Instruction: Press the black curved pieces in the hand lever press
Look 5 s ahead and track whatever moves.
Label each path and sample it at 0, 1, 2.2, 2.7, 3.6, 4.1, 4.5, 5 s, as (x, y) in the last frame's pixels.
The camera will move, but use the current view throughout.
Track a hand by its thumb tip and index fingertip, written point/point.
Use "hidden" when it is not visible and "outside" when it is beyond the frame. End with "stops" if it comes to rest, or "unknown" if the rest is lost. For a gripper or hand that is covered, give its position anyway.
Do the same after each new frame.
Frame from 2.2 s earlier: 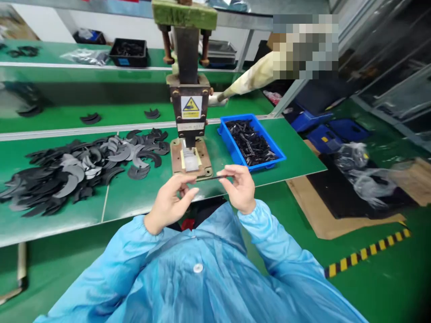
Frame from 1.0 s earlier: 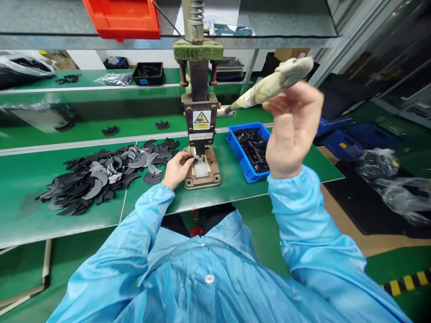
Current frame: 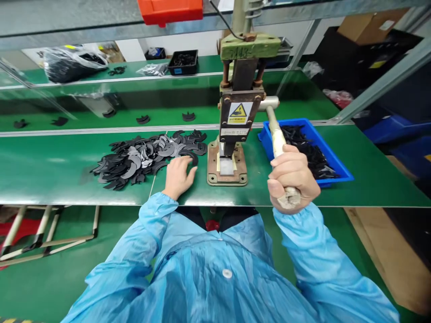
black crescent piece: (190, 156) (214, 159) (223, 157) (222, 149) (222, 149) hidden hidden hidden
black crescent piece: hidden hidden hidden (173, 168) (204, 161) (216, 155) stops
left hand: (197, 169)/(194, 161) (217, 155)/(208, 161) (228, 156)/(224, 156) (186, 177)/(181, 166) (210, 161)/(204, 160) (222, 155)/(213, 158) stops

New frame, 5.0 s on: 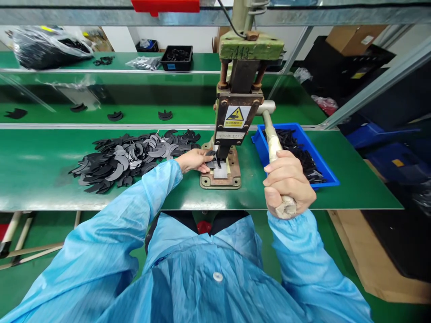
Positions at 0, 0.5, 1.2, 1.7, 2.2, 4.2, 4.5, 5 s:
tape-wrapped press lever: (274, 145) (356, 86) stops
thin black plastic strip: (219, 162) (211, 168) (210, 180) (213, 187) (218, 191) hidden hidden hidden
black crescent piece: hidden (205, 170) (203, 185) (206, 189) (212, 193) (192, 118) stops
black crescent piece: (211, 158) (202, 169) (204, 182) (207, 187) (212, 191) hidden hidden hidden
left hand: (218, 158)/(209, 160) (208, 164)/(198, 169) (208, 185)/(198, 180) (208, 186)/(201, 190) (207, 182)/(205, 177) (184, 120)/(184, 131) (185, 180)/(184, 186) (191, 188)/(188, 189)
right hand: (263, 189)/(268, 194) (272, 139)/(296, 115) (211, 192)/(211, 192) (213, 192)/(213, 189) (218, 195)/(217, 192) (247, 190)/(239, 186) (266, 186)/(262, 180) (289, 155)/(293, 148)

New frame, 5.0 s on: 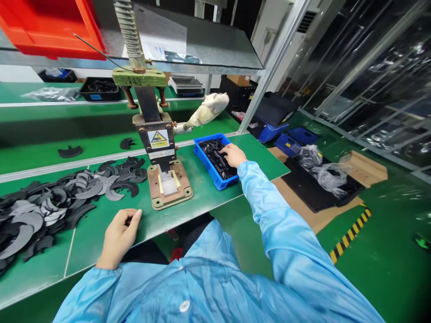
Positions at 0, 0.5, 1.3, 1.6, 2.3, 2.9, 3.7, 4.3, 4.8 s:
tape-wrapped press lever: (203, 114) (203, 114) (203, 114) (203, 114) (196, 115) (189, 153) (189, 152) (192, 153) (194, 153)
thin black plastic strip: hidden (230, 152) (174, 211) (175, 214) (163, 174) stops
black crescent piece: hidden hidden hidden hidden hidden hidden (118, 211) (131, 187) (154, 175)
left hand: (141, 212)/(139, 215) (138, 212)/(137, 222) (171, 218)/(169, 212) (172, 221)/(169, 215) (157, 178)/(161, 176) (160, 179)/(165, 176) (126, 218)/(118, 210) (136, 197)/(128, 195) (153, 174)/(150, 180)
right hand: (220, 155)/(221, 150) (226, 151)/(229, 150) (180, 212)/(176, 206) (179, 213)/(175, 209) (227, 112)/(203, 79) (192, 193)/(201, 192) (192, 187)/(197, 187) stops

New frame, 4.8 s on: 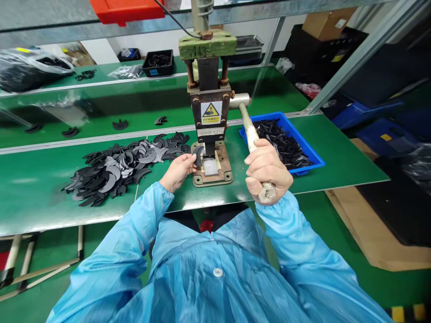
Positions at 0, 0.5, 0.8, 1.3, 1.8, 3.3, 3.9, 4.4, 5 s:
black crescent piece: hidden hidden hidden hidden hidden (174, 170) (192, 158) (199, 155) (200, 156)
left hand: (198, 154)/(194, 159) (209, 156)/(200, 156) (209, 156)/(202, 155) (210, 155)/(201, 156) (212, 157)/(205, 156) (172, 172)/(174, 169) (197, 154)/(192, 160) (202, 155)/(200, 157) (207, 157)/(202, 159)

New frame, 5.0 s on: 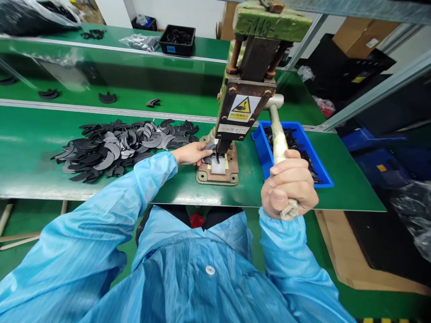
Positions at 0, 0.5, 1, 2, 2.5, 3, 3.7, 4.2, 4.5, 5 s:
tape-wrapped press lever: (279, 144) (336, 131) (401, 75) stops
thin black plastic strip: (218, 158) (217, 154) (214, 163) (213, 186) (214, 185) (216, 190) hidden hidden hidden hidden
black crescent piece: hidden hidden (203, 165) (202, 195) (204, 198) (208, 205) (195, 132) (193, 107) stops
black crescent piece: (209, 152) (209, 152) (202, 163) (206, 186) (207, 186) (209, 190) (193, 134) hidden hidden hidden
left hand: (216, 153)/(211, 155) (216, 152)/(212, 155) (210, 158)/(204, 163) (207, 174)/(199, 176) (208, 182)/(203, 186) (213, 183)/(201, 190) (193, 128)/(188, 131) (187, 137)/(185, 149) (185, 165)/(182, 174) (191, 170)/(185, 176)
right hand: (274, 189)/(275, 193) (341, 160)/(347, 132) (234, 171)/(240, 158) (212, 189)/(210, 186) (213, 191)/(210, 188) (216, 195)/(213, 192) (249, 180)/(249, 174) (249, 182)/(244, 181) (257, 179)/(253, 181) (285, 161)/(292, 159)

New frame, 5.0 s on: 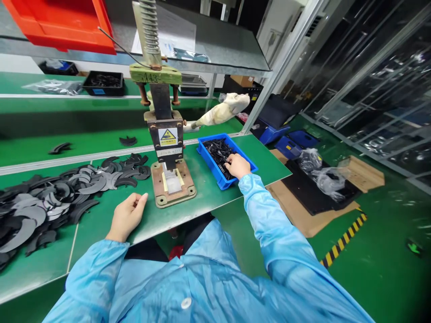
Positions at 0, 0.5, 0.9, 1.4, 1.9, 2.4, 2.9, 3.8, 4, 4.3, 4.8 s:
tape-wrapped press lever: (219, 113) (219, 113) (219, 113) (219, 113) (219, 113) (217, 123) (205, 153) stops
thin black plastic strip: (226, 162) (191, 189) (167, 210) (167, 210) (157, 183) (169, 173) stops
black crescent piece: hidden hidden hidden hidden hidden hidden (125, 179) (128, 182) (128, 185) (130, 188) (136, 192)
left hand: (147, 196)/(142, 206) (161, 203)/(159, 201) (176, 216)/(176, 208) (176, 212)/(173, 216) (160, 181)/(155, 179) (165, 176)/(168, 176) (165, 176)/(167, 175) (126, 187)/(129, 178) (127, 190)/(128, 182) (132, 195)/(131, 185) (141, 201)/(134, 197)
right hand: (223, 161)/(228, 159) (199, 190)/(195, 177) (181, 213)/(176, 194) (180, 214)/(171, 199) (212, 161)/(209, 160) (221, 122)/(213, 118) (200, 186)/(208, 189) stops

